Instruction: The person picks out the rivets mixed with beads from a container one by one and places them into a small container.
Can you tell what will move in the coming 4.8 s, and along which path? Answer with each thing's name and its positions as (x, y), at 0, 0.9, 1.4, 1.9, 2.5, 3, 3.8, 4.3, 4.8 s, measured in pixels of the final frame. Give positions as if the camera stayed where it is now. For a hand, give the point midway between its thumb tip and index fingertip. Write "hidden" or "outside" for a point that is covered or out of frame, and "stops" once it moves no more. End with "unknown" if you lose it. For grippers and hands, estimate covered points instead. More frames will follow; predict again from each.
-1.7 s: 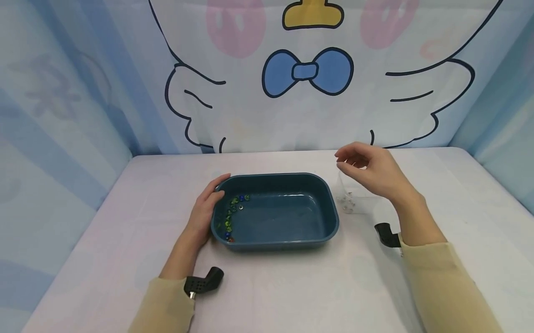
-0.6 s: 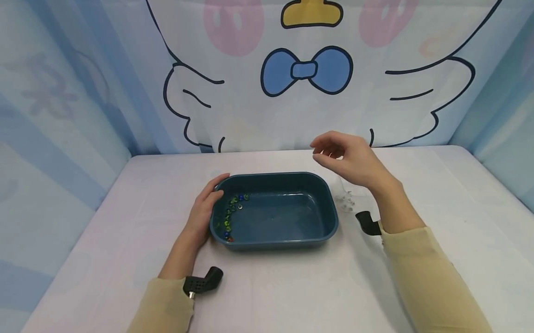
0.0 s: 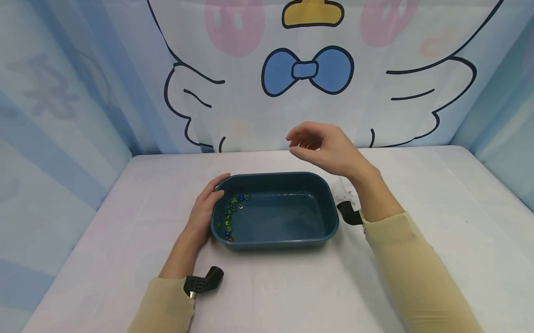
right hand: (292, 146) (260, 158) (248, 167) (242, 179) (242, 191) (245, 199) (244, 206) (245, 209) (248, 214)

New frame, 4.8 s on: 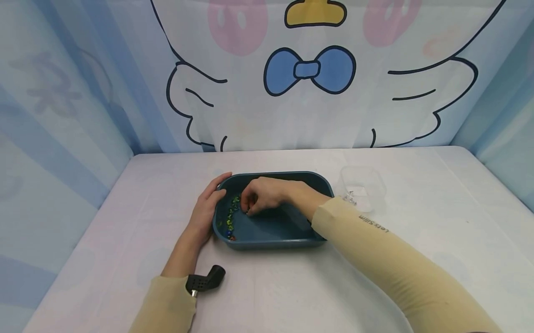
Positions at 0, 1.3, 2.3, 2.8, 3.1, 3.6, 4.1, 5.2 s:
small silver metal rivet: (246, 213) (247, 207) (242, 194) (242, 185) (249, 179) (273, 177) (297, 178) (337, 174)
right hand: (249, 213) (249, 206) (245, 192) (247, 184) (254, 179) (278, 177) (301, 180) (341, 174)

